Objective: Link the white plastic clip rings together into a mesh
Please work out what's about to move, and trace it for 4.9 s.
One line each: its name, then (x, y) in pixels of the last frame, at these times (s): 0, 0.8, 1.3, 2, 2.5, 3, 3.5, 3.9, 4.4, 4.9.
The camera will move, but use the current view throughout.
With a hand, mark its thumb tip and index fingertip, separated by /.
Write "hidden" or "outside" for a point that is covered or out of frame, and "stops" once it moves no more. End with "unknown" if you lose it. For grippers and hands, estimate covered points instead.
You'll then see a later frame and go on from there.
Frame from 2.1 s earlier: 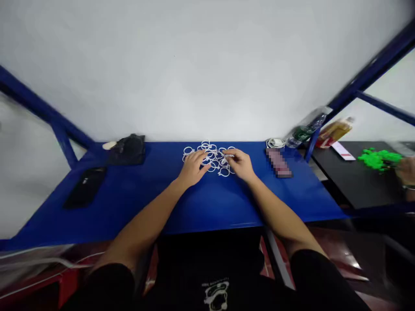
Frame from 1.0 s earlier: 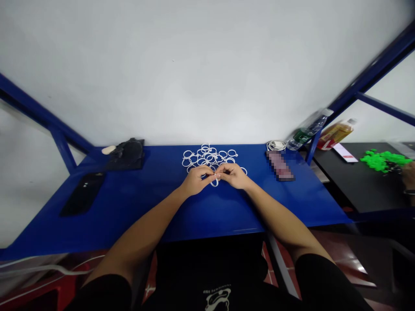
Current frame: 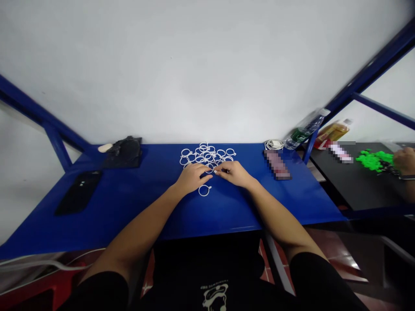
white plastic clip ring: (213, 168) (215, 180) (209, 187) (206, 197) stops
white plastic clip ring: hidden hidden (232, 172) (231, 171) (214, 179) (213, 176) (211, 174) (212, 178) (213, 192) (213, 191)
left hand: (211, 175)/(211, 172) (211, 176)/(210, 178) (207, 182)/(207, 184) (214, 189)/(203, 191) (212, 172)/(214, 170) (213, 172)/(212, 172) (212, 172)/(212, 173) (210, 176)/(211, 177) (213, 187)/(216, 188) (212, 183)/(211, 185)
right hand: (216, 173)/(214, 172) (211, 177)/(213, 178) (234, 164)/(233, 162) (230, 169)/(228, 169) (215, 173)/(214, 174) (213, 173)/(211, 173) (214, 173)/(213, 173) (222, 166)/(221, 167) (234, 170)/(232, 169) (225, 167)/(224, 168)

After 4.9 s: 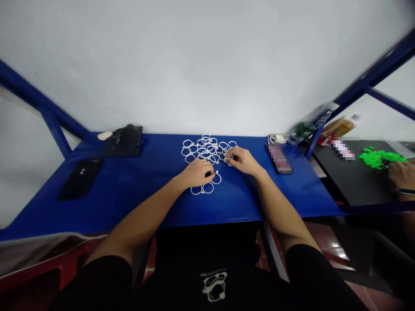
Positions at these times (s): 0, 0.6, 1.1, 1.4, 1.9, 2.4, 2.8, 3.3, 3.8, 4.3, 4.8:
white plastic clip ring: (229, 159) (215, 165) (216, 168) (213, 176) (213, 178) (214, 181) stops
white plastic clip ring: hidden hidden hidden hidden (223, 157) (224, 157) (216, 162) (218, 173) stops
white plastic clip ring: hidden hidden hidden hidden hidden hidden hidden (224, 157) (226, 157) (214, 164) (220, 165)
left hand: (214, 174)/(212, 176) (215, 163)/(212, 166) (214, 166)/(211, 170) (213, 172)/(210, 176) (217, 180)/(207, 182) (219, 171)/(219, 168) (213, 163)/(214, 164) (215, 170)/(214, 172) (216, 175)/(213, 174) (215, 167)/(212, 169) (213, 167)/(211, 168)
right hand: (228, 159)/(226, 159) (216, 164)/(216, 165) (216, 166)/(214, 168) (231, 153)/(229, 153) (228, 157)/(224, 154) (227, 154)/(224, 151) (216, 164)/(212, 164) (226, 154)/(222, 154) (229, 161)/(222, 159) (216, 166)/(212, 167) (223, 164)/(221, 165)

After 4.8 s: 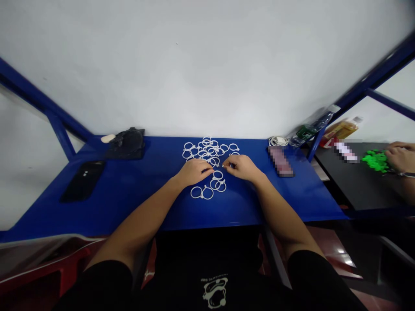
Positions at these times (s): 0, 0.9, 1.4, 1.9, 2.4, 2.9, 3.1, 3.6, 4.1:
white plastic clip ring: (220, 168) (225, 175) stops
white plastic clip ring: (235, 155) (232, 156) (215, 163) (216, 166) (221, 165) (222, 170) stops
white plastic clip ring: (233, 147) (233, 147) (233, 147) (233, 147) (233, 147) (233, 149) (231, 150) (218, 161) (215, 164)
left hand: (214, 170)/(212, 170) (210, 166)/(210, 162) (215, 166)/(213, 167) (216, 168)/(216, 171) (213, 168)/(215, 167) (215, 171)/(216, 165) (214, 170)/(214, 160) (213, 162)/(214, 159) (214, 163)/(214, 167)
right hand: (224, 166)/(222, 167) (230, 159)/(228, 155) (217, 166)/(211, 165) (216, 168)/(217, 168) (221, 166)/(222, 165) (237, 153)/(235, 151) (237, 153)/(234, 151) (221, 162)/(218, 161) (216, 165)/(222, 167)

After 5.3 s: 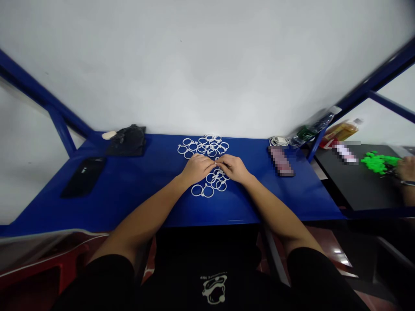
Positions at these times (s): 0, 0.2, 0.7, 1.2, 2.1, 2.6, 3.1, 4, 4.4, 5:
white plastic clip ring: hidden hidden (223, 146) (224, 153) (210, 173) (210, 177) hidden hidden hidden hidden
white plastic clip ring: hidden hidden hidden hidden hidden (221, 150) (221, 150) (223, 151) (227, 154) (216, 161)
right hand: (218, 164)/(215, 164) (219, 164)/(217, 165) (228, 156)/(222, 146) (227, 151)/(223, 149) (223, 157)/(218, 154) (226, 159)/(221, 157) (217, 166)/(214, 165) (227, 157)/(220, 153) (226, 154)/(223, 152) (218, 162)/(213, 162)

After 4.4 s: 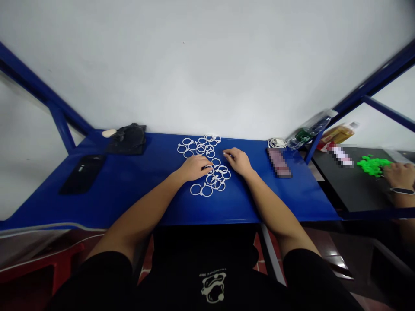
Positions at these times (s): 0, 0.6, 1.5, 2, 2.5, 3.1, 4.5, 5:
white plastic clip ring: (226, 155) (215, 161) hidden hidden hidden hidden hidden hidden
white plastic clip ring: (188, 154) (188, 154) (189, 153) (197, 151) (215, 159) stops
left hand: (212, 168)/(213, 167) (214, 162)/(213, 162) (194, 153)/(192, 151) (199, 150)/(200, 150) (214, 163)/(214, 158) (213, 162)/(213, 162) (214, 162)/(215, 162) (215, 164)/(217, 164)
right hand: (225, 154)/(222, 153) (217, 162)/(212, 161) (225, 157)/(224, 157) (223, 155)/(221, 153) (217, 161)/(215, 158) (216, 162)/(216, 163) (220, 158)/(217, 154) (221, 160)/(222, 163)

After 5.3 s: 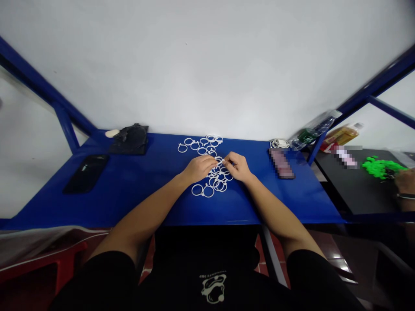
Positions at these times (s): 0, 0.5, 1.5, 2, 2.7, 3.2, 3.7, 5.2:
white plastic clip ring: hidden (211, 154) (214, 159) (215, 160) (215, 162) (220, 163) hidden hidden
white plastic clip ring: hidden hidden hidden hidden hidden (201, 151) (214, 156) (220, 163)
left hand: (215, 164)/(218, 164) (211, 164)/(211, 167) (212, 162)/(215, 160) (215, 165)/(215, 164) (213, 160)/(213, 161) (200, 154)/(201, 155) (213, 161)/(214, 160) (197, 151)/(196, 146)
right hand: (223, 161)/(224, 165) (224, 156)/(221, 153) (213, 167)/(208, 163) (218, 163)/(215, 161) (217, 163)/(215, 164) (221, 159)/(220, 161) (220, 161)/(219, 157) (225, 158)/(221, 158)

